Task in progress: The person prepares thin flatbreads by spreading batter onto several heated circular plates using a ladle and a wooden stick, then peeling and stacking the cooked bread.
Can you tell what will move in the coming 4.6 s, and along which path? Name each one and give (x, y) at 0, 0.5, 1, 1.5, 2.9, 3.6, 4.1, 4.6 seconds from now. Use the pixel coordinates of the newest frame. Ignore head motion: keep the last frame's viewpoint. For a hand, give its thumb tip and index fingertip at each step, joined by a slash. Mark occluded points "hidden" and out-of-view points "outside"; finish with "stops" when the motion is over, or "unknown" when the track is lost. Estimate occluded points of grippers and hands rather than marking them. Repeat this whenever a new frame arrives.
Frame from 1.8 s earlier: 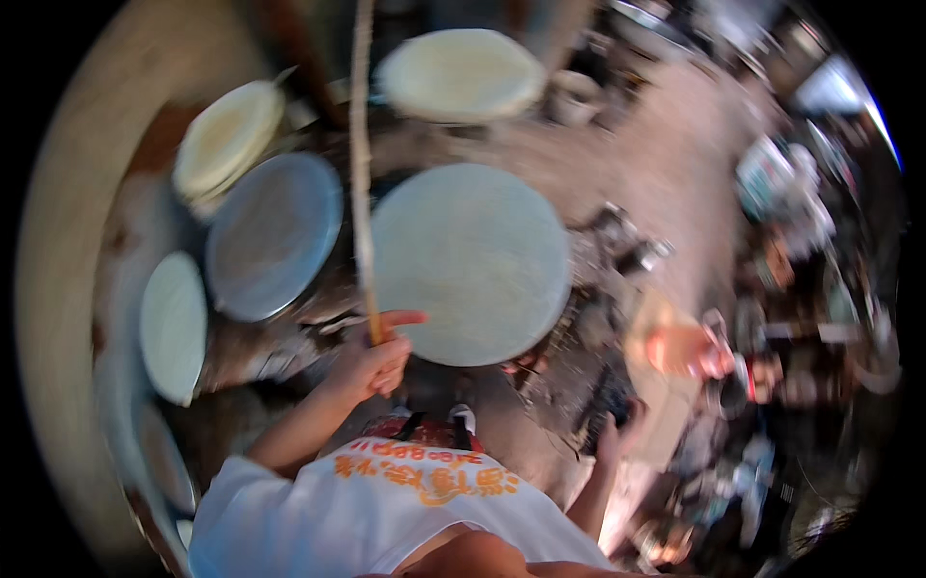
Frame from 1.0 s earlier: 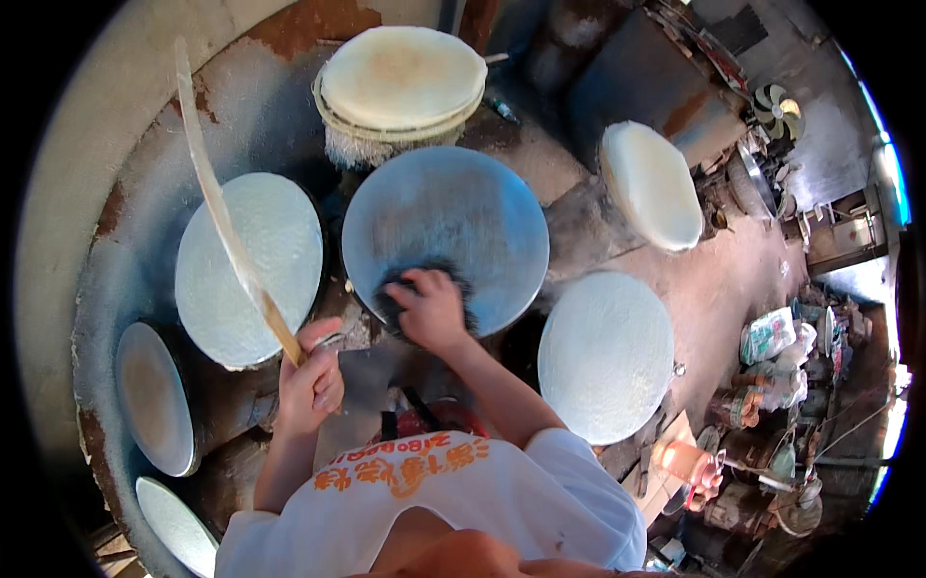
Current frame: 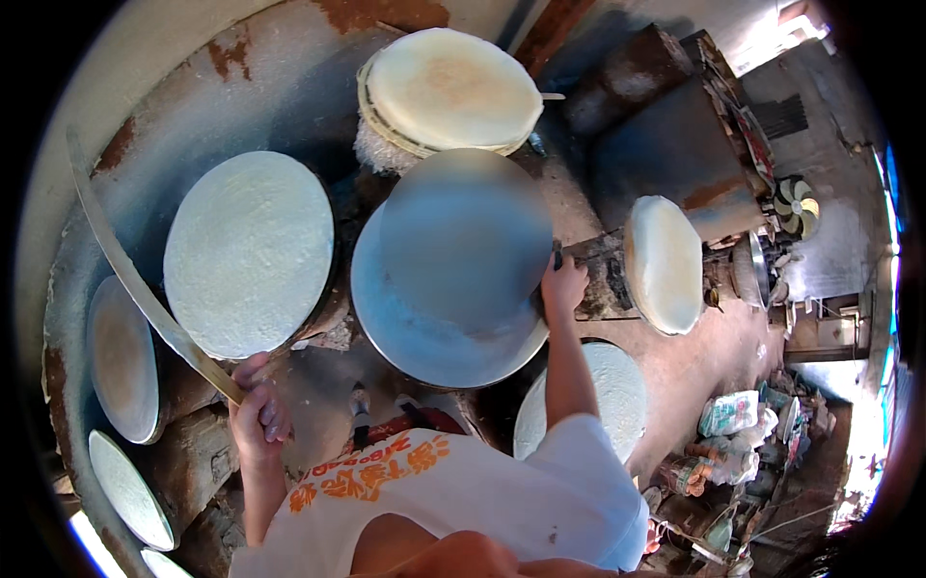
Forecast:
long flat wooden spreading stick: (133, 282) (194, 241) (91, 452) hidden hidden hidden (106, 532) (341, 488)
dark steel wool scrubber: (554, 263) (544, 309) (171, 439) (100, 305) (83, 348) (106, 402) (194, 476) (576, 576)
left hand: (264, 387)/(263, 354) (309, 369)/(317, 333) (178, 486)/(166, 457) (141, 534)/(129, 522) (99, 469)/(90, 451) (116, 512)/(105, 498) (146, 529)/(135, 509) (385, 520)/(401, 492)
right hand: (546, 248)/(559, 249) (506, 298)/(516, 291) (201, 406)/(190, 395) (107, 291)/(105, 280) (140, 342)/(141, 338) (126, 428)/(123, 421) (205, 477)/(201, 470) (563, 551)/(573, 553)

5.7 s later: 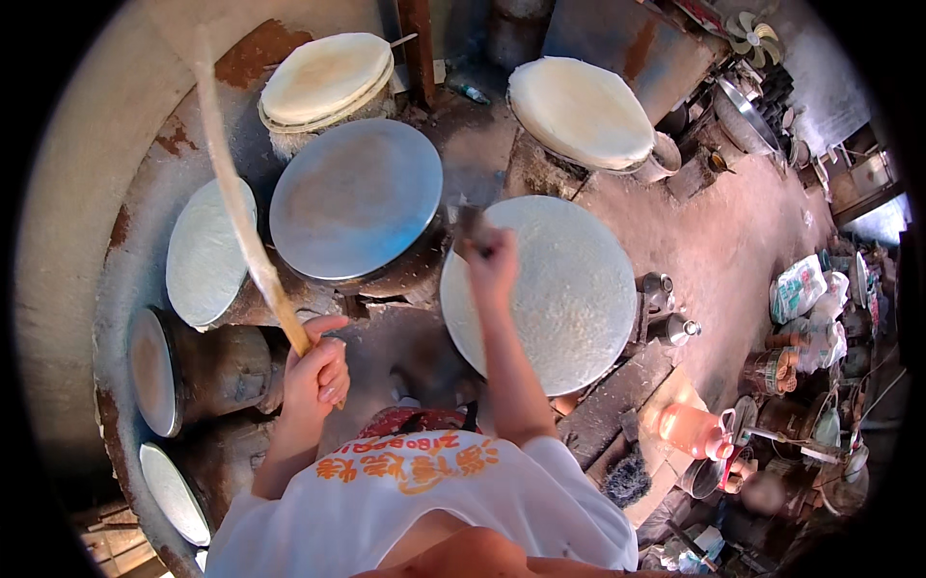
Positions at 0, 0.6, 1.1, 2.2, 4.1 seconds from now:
long flat wooden spreading stick: (236, 210) (130, 293) (135, 282) (149, 550) (278, 346)
brown griddle wiping pad: (469, 228) (373, 114) (326, 274) (136, 322) hidden
left hand: (328, 348)/(337, 323) (208, 347)/(208, 328) (215, 322)/(218, 305) (180, 516)/(173, 511) (343, 459)/(347, 461)
right hand: (471, 248)/(487, 240) (381, 120)/(386, 108) (341, 281)/(336, 281) (137, 318)/(133, 316) (587, 351)/(583, 342)

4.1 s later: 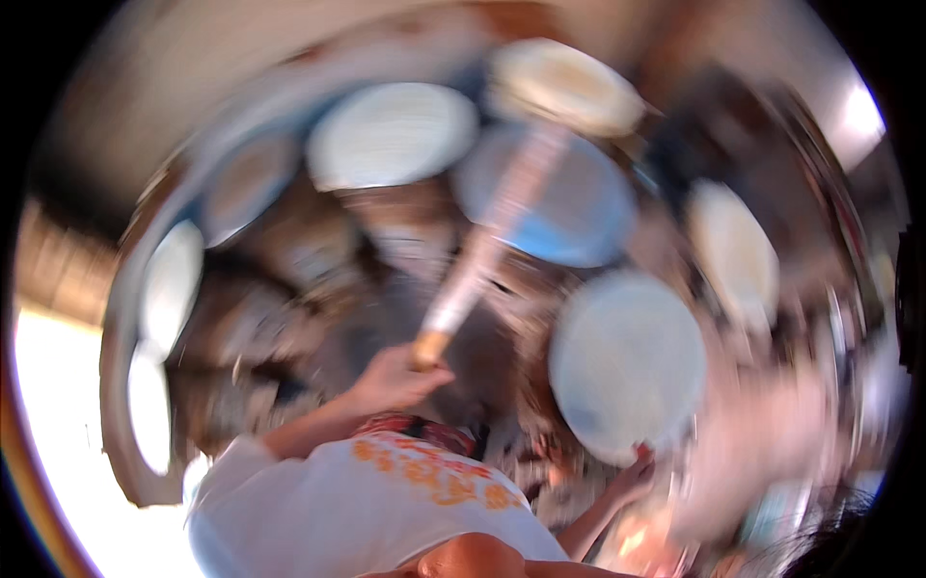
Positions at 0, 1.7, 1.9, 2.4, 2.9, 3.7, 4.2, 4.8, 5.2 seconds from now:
long flat wooden spreading stick: (488, 246) (244, 453) (237, 455) (110, 481) (177, 449) (347, 257) (332, 127) (330, 145) (300, 147)
long-handled metal ladle: hidden (235, 472) (221, 478) (98, 523) (161, 505) (185, 156) (280, 110) (272, 125) (246, 144)
left hand: (446, 373)/(443, 377) (247, 463)/(251, 466) (229, 470)/(232, 472) (98, 528)/(106, 532) (175, 512)/(168, 509) (208, 168)/(203, 183) (284, 135)/(293, 133) (285, 160)/(284, 143) (258, 177)/(257, 161)
right hand: (643, 454)/(643, 446) (249, 441)/(247, 439) (240, 446)/(239, 447) (118, 472)/(116, 480) (197, 443)/(193, 449) (338, 248)/(335, 241) (328, 195)/(336, 186) (329, 178)/(329, 164) (313, 177)/(311, 160)

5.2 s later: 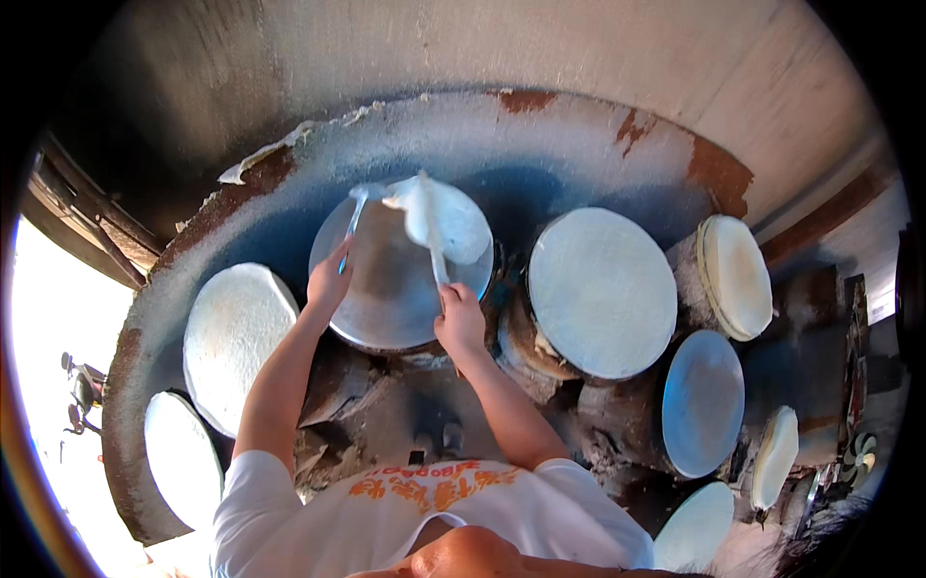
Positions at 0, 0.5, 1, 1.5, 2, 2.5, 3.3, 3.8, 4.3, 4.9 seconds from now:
long flat wooden spreading stick: (437, 257) (460, 236) (408, 249) (421, 237) (395, 210) (399, 269) (407, 291) (399, 345) (443, 336) (455, 306)
long-handled metal ladle: (353, 224) (341, 255) (322, 313) (318, 314) (309, 312) (322, 366) (292, 325) (225, 402) (270, 383) (387, 301)
left hand: (351, 264)/(352, 237) (345, 302)/(337, 269) (348, 338)/(325, 311) (349, 341)/(320, 319) (343, 348)/(310, 329) (359, 400)/(329, 379) (335, 394)/(300, 352) (261, 454)/(233, 402) (303, 434)/(274, 382) (399, 345)/(381, 299)
right hand: (452, 313)/(453, 286) (467, 286)/(464, 266) (469, 271)/(452, 257) (474, 243)/(459, 235) (448, 232)/(431, 226) (482, 246)/(457, 245) (445, 361)/(439, 342) (394, 378)/(403, 363) (459, 380)/(461, 363) (494, 344)/(492, 325)

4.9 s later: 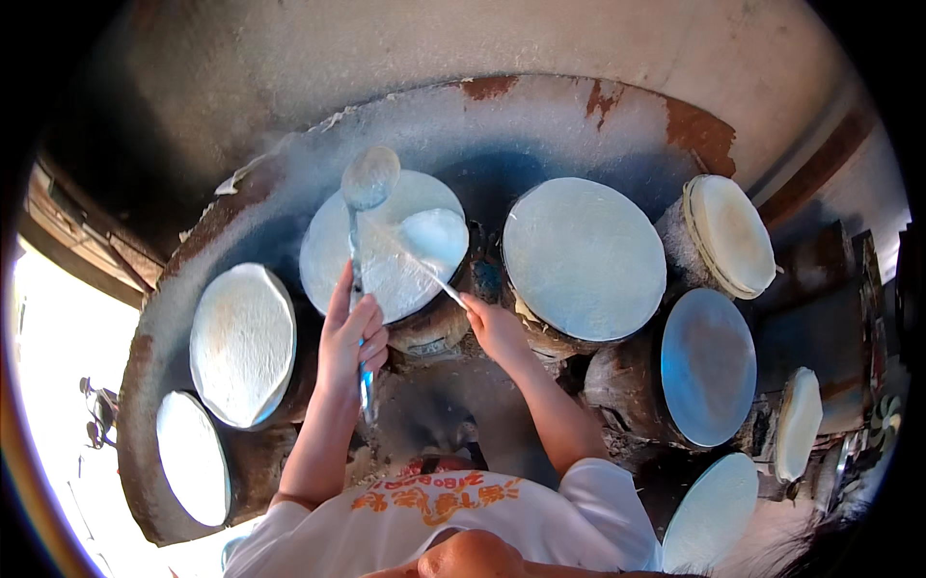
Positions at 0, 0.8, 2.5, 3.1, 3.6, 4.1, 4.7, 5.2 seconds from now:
long flat wooden spreading stick: (438, 280) (480, 306) (702, 457) (741, 418) (730, 418) (739, 378) (727, 361) (714, 368)
long-handled metal ladle: (356, 260) (373, 266) (748, 420) (753, 374) (741, 343) (723, 313) (719, 321) (717, 321)
left hand: (365, 296)/(353, 261) (378, 272)/(374, 278) (738, 416)/(727, 423) (749, 373)/(747, 371) (739, 351)/(738, 345) (717, 317)/(722, 316) (708, 334)/(714, 323) (711, 352)/(708, 325)
right hand: (479, 315)/(476, 297) (493, 347)/(491, 339) (674, 474)/(682, 464) (693, 453)/(709, 445) (690, 446)/(703, 437) (705, 436)/(716, 421) (718, 415)/(721, 402) (722, 423)/(725, 406)

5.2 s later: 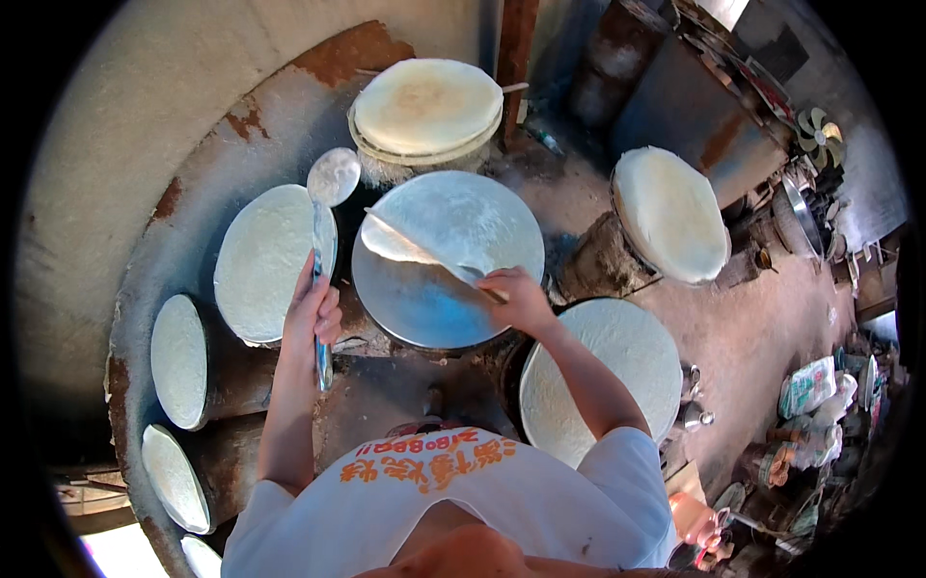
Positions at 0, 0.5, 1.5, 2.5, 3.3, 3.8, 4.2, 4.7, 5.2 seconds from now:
long flat wooden spreading stick: (431, 254) (444, 226) (463, 295) (392, 351) (486, 353) (498, 332) (521, 322) (444, 350) (460, 313)
long-handled metal ladle: (317, 246) (319, 259) (363, 333) (219, 340) (346, 323) (417, 289) (411, 296) (421, 353) (282, 370)
left hand: (324, 279)/(321, 253) (309, 305)/(311, 274) (368, 373)/(356, 342) (221, 382)/(227, 335) (347, 372)/(349, 316) (404, 311)/(422, 284) (408, 295)/(393, 310) (416, 345)/(410, 356) (280, 387)/(277, 417)
right hand: (501, 294)/(487, 276) (499, 268)/(484, 251) (535, 340)/(521, 325) (381, 367)/(389, 357) (484, 405)/(488, 387) (520, 377)/(527, 357) (526, 381)/(530, 364) (448, 391)/(455, 374) (480, 387)/(476, 375)

